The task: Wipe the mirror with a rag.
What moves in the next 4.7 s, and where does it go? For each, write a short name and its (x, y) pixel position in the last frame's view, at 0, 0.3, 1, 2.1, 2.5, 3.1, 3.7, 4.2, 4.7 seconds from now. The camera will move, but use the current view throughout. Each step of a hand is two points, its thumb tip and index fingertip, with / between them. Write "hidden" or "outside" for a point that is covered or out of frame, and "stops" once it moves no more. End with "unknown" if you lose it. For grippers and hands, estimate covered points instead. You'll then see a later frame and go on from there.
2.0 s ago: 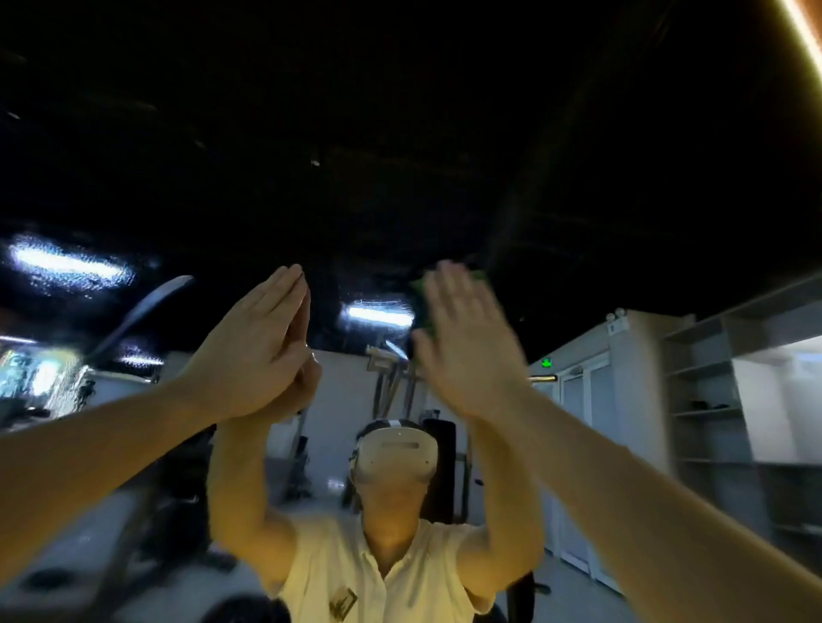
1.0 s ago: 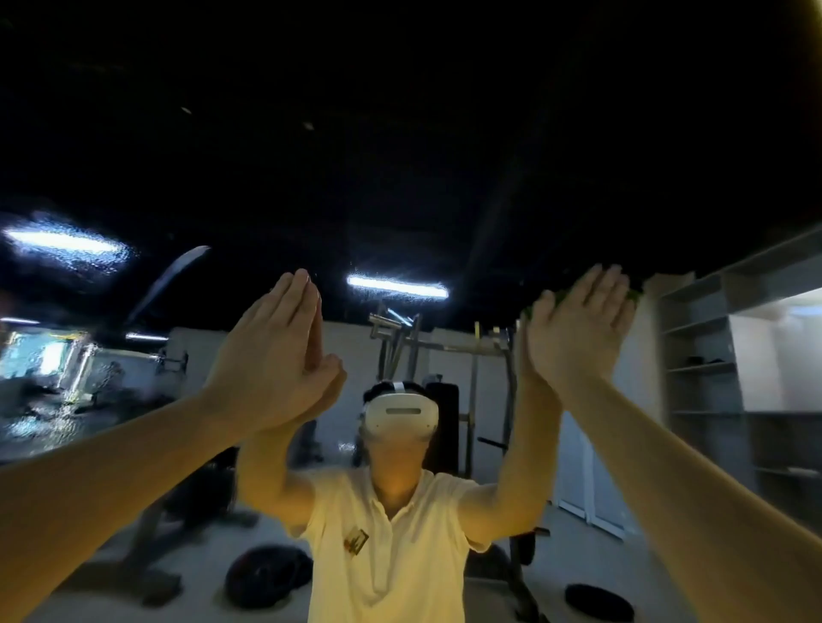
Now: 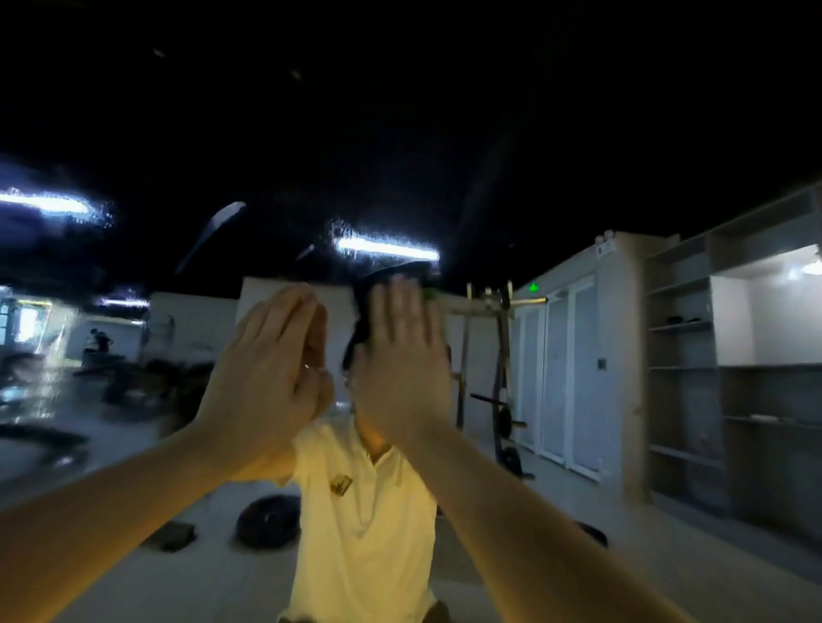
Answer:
green and black rag: (398, 308) (502, 363) (434, 453) (510, 571) (342, 570) (401, 531) (428, 473) (241, 448) (206, 386)
left hand: (321, 362)/(308, 305) (269, 394)/(240, 334) (283, 512)/(218, 397) outside/(212, 551) outside/(206, 551) outside/(195, 551) (120, 611)/(158, 519) (29, 539)/(77, 470) (51, 447)/(61, 372)
right hand: (362, 342)/(386, 287) (481, 402)/(500, 343) (406, 489)/(423, 423) (491, 609)/(512, 541) (297, 606)/(335, 536) (361, 546)/(416, 513) (383, 495)/(438, 461) (195, 487)/(202, 415) (142, 412)/(190, 356)

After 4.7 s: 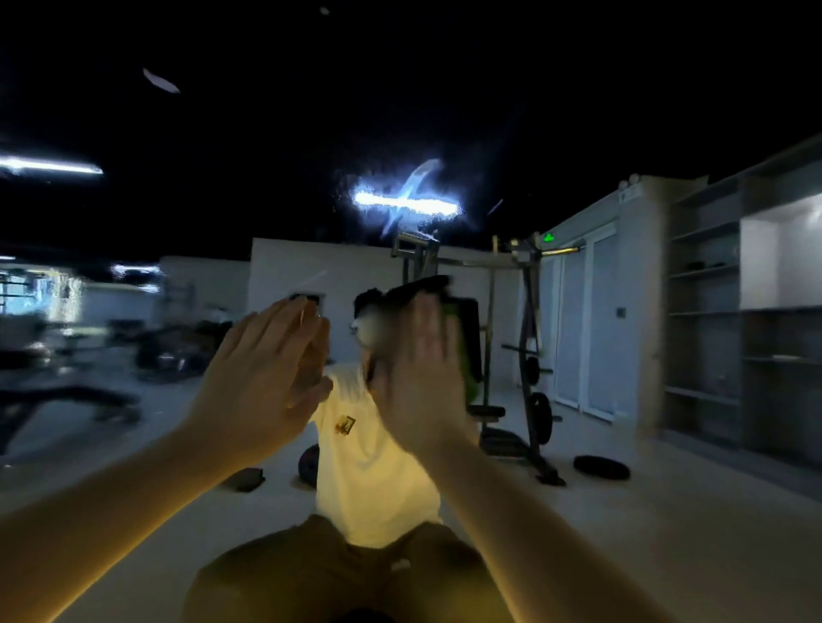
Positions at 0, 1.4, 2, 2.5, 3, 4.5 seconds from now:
green and black rag: (426, 331) (472, 180) (506, 156) (540, 131) (360, 161) (380, 241)
left hand: (329, 384)/(315, 323) (332, 217)/(307, 156) (318, 220)/(309, 163) (305, 216)/(304, 162) (288, 193)/(274, 150) (299, 212)/(275, 151)
right hand: (380, 355)/(404, 307) (429, 178)/(472, 144) (475, 146)/(523, 127) (509, 128)/(552, 92) (336, 183)/(341, 128) (386, 286)/(373, 237)

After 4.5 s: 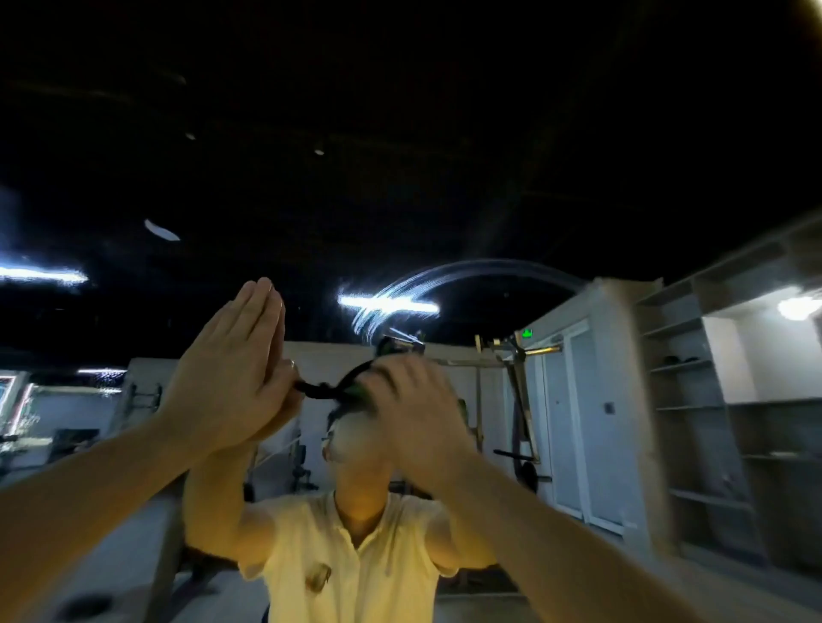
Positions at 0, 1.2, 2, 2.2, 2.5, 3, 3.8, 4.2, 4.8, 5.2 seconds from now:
green and black rag: (379, 383) (628, 310) (562, 329) (442, 325) (279, 522) (237, 465) (415, 263) (237, 258) (215, 354) (321, 354)
left hand: (293, 359)/(271, 294) (369, 372)/(339, 314) (310, 404)/(277, 329) (252, 402)/(251, 333) (160, 454)/(169, 384) (146, 457)/(163, 388) (180, 371)/(173, 311) (181, 379)/(171, 313) (148, 401)/(129, 336) (149, 432)/(128, 351)
right hand: (386, 434)/(372, 379) (600, 304)/(641, 287) (531, 320)/(569, 296) (404, 328)/(435, 286) (253, 601)/(226, 522) (196, 519)/(203, 440) (385, 263)/(426, 226) (207, 279)/(219, 223) (176, 388)/(196, 324) (273, 351)/(331, 316)

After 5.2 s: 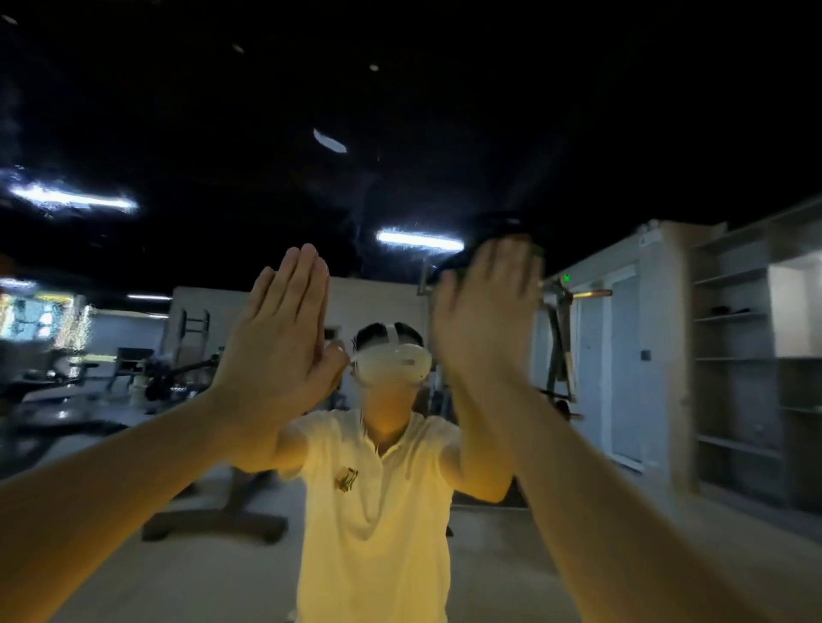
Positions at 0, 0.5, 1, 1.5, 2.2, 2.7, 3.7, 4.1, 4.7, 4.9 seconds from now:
green and black rag: (495, 272) (561, 334) (482, 420) (339, 494) (436, 549) (362, 523) (436, 428) (277, 394) (413, 304) (297, 278)
left hand: (341, 336)/(317, 261) (293, 416)/(284, 347) (281, 487)/(262, 409) (241, 535)/(241, 458) (273, 594)/(247, 507) (143, 570)/(118, 482) (140, 592)/(130, 495) (10, 578)/(41, 477) (75, 334)/(98, 278) (99, 294)/(117, 239)
right hand: (454, 266)/(498, 235) (525, 335)/(571, 314) (454, 448)/(481, 386) (296, 529)/(328, 461) (394, 577)/(442, 527) (340, 551)/(365, 484) (388, 439)/(453, 398) (218, 419)/(278, 366) (375, 310)/(421, 270) (262, 277)/(319, 236)

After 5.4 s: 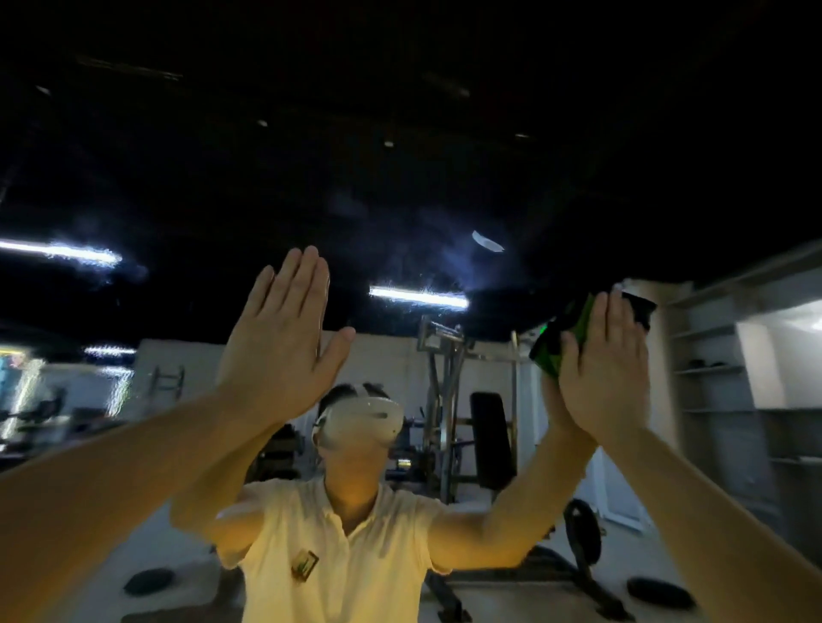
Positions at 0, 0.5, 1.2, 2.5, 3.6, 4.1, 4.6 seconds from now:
green and black rag: (591, 334) (482, 265) (548, 252) (512, 251) (459, 256) (553, 262) (532, 262)
left hand: (348, 322)/(314, 261) (337, 324)/(314, 264) (329, 275)/(301, 224) (304, 263)/(282, 224) (305, 283)/(281, 220) (296, 288)/(279, 225) (294, 298)/(283, 226)
right hand: (571, 330)/(605, 302) (457, 274)/(483, 228) (531, 243)/(567, 214) (495, 253)/(521, 209) (428, 254)/(460, 214) (531, 252)/(563, 230) (512, 260)/(538, 225)

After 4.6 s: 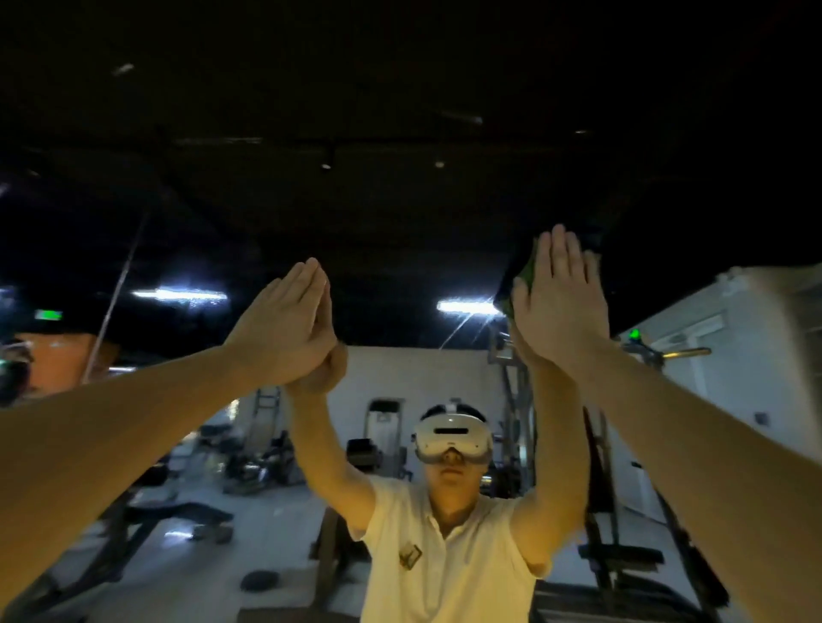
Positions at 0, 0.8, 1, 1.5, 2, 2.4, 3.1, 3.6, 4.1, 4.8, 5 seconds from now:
green and black rag: (550, 272) (389, 405) (256, 618) (259, 512) (332, 470) (365, 599) (345, 595) (102, 553) (317, 467) (302, 359) (231, 379)
left hand: (330, 325)/(318, 265) (211, 529)/(201, 453) (192, 547)/(185, 481) (157, 557)/(169, 487) (145, 580)/(160, 503) (133, 618)/(128, 537) outside/(102, 550) (48, 561)/(62, 516) (96, 532)/(107, 469) (147, 390)/(168, 354) (137, 353)/(151, 316)
right hand: (525, 273)/(555, 235) (356, 413)/(390, 363) outside/(207, 590) (225, 548)/(249, 475) (299, 468)/(348, 422) outside/(373, 551) (341, 609)/(362, 545) (86, 572)/(113, 500) (275, 490)/(333, 449) (258, 377)/(288, 327) (214, 385)/(201, 334)

